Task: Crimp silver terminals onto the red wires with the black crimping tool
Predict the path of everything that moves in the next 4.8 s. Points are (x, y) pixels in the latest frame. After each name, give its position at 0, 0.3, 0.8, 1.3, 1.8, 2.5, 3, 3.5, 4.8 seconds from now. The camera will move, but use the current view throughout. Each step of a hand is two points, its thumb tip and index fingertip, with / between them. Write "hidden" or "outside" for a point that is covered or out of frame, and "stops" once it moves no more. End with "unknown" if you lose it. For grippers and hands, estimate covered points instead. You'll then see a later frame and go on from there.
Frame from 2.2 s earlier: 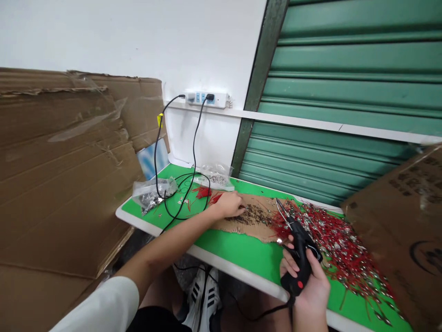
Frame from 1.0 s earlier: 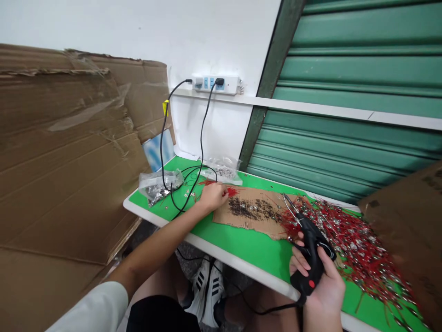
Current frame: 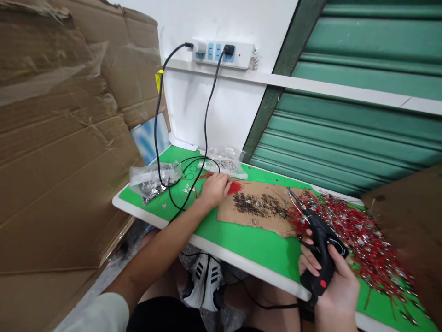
black gun-shaped tool: (320, 244) (320, 244) (319, 243) (298, 238) (295, 238) stops
left hand: (230, 182)/(228, 184) (240, 193)/(240, 194) (240, 201)/(240, 200) (238, 201)/(239, 201) (237, 199)/(235, 199) (238, 201)/(237, 201) stops
right hand: (327, 247)/(312, 231) (326, 247)/(310, 231) (323, 246)/(307, 231) (293, 233)/(282, 237) (287, 231)/(278, 238) (285, 232)/(280, 240) (284, 232)/(280, 241) (284, 232)/(278, 240) (286, 231)/(275, 231)

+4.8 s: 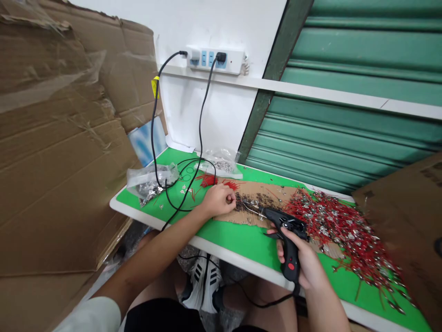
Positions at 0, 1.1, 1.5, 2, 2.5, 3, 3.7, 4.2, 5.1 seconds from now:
black gun-shaped tool: (286, 233) (307, 236) (313, 239) (329, 244) (323, 243) (324, 244) (314, 238) (316, 241) (316, 244)
short red wire: (235, 200) (235, 200) (236, 199) (293, 211) hidden hidden hidden hidden hidden
left hand: (233, 201)/(233, 202) (234, 201)/(234, 202) (234, 200)/(235, 201) (292, 212)/(287, 207) (263, 205)/(259, 202) (239, 191)/(243, 190) (235, 185)/(228, 197) (238, 187)/(231, 202) (232, 191)/(225, 197)
right hand: (279, 227)/(270, 228) (310, 235)/(296, 225) (318, 239)/(303, 227) (333, 245)/(322, 234) (328, 242)/(317, 231) (329, 242)/(315, 233) (320, 238)/(308, 227) (321, 239)/(306, 228) (315, 244)/(304, 234)

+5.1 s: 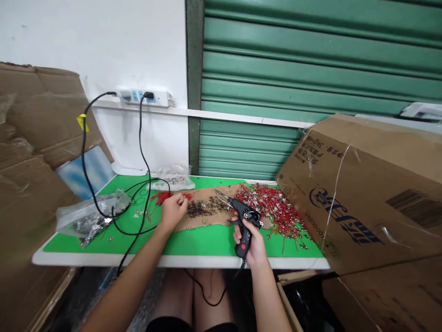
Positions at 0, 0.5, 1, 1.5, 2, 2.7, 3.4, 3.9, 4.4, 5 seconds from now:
left hand: (184, 199)/(178, 207) (186, 201)/(177, 209) (178, 199)/(183, 208) (191, 202)/(193, 205) (206, 205)/(207, 204) (195, 197)/(196, 198) (198, 202)/(199, 200) (198, 207)/(203, 203) (192, 198)/(191, 197) (180, 196)/(180, 197)

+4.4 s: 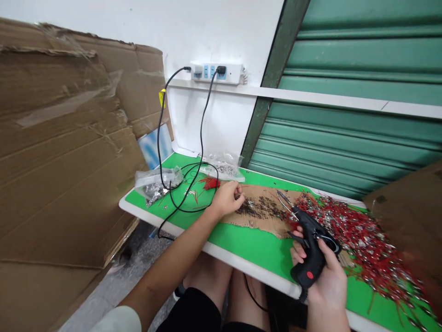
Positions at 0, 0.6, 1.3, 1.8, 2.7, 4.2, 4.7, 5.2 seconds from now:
black gun-shaped tool: (311, 239) (312, 241) (303, 236) (299, 236) stops
short red wire: hidden (228, 188) (244, 204) stops
left hand: (242, 194)/(241, 193) (229, 188)/(227, 189) (244, 206)/(243, 206) (239, 208)/(240, 208) (241, 207)/(241, 206) stops
right hand: (318, 237)/(307, 232) (319, 238)/(304, 230) (296, 232)/(287, 229) (292, 232)/(282, 232) (289, 231)/(279, 234) (289, 232)/(282, 231) (287, 232)/(288, 241) (288, 231)/(282, 231)

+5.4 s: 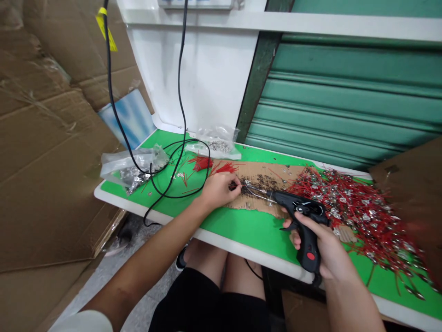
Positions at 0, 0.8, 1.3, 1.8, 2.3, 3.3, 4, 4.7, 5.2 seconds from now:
black gun-shaped tool: (303, 218) (302, 218) (315, 220) (323, 222) (325, 224) (347, 228) (343, 226) (340, 225) (338, 224)
left hand: (239, 187)/(239, 187) (239, 187)/(239, 186) (239, 187)/(239, 186) (239, 187)/(239, 186) (241, 187)/(240, 186) (254, 180)/(248, 181) (242, 178)/(244, 176) (246, 185)/(244, 184) (252, 190)/(246, 186)
right hand: (292, 212)/(284, 210) (292, 213)/(282, 209) (315, 217)/(298, 209) (326, 219)/(306, 209) (329, 221)/(310, 210) (353, 230)/(334, 215) (351, 227)/(328, 214) (350, 226)/(331, 216) (347, 225)/(326, 214)

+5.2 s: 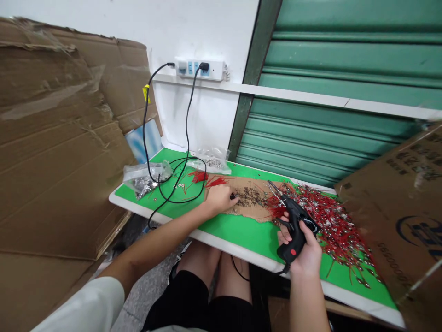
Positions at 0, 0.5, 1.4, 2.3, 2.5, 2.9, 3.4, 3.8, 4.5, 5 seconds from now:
black gun-shaped tool: (295, 221) (295, 222) (295, 222) (293, 223) (293, 221) (294, 223) (295, 224) (294, 223) (288, 221) (275, 217)
left hand: (238, 198)/(234, 196) (234, 194)/(238, 193) (236, 198)/(232, 196) (237, 196)/(238, 196) (239, 198)/(241, 196) (240, 194)/(239, 193) (228, 177)/(227, 178) (233, 174)/(232, 173) (229, 192)/(231, 193) (228, 193)/(227, 194)
right hand: (299, 221)/(288, 215) (300, 222)/(289, 215) (299, 221)/(289, 216) (298, 222)/(288, 217) (299, 222)/(289, 216) (299, 222)/(287, 215) (299, 222)/(287, 214) (297, 221)/(288, 215) (287, 218)/(280, 213) (268, 212)/(264, 211)

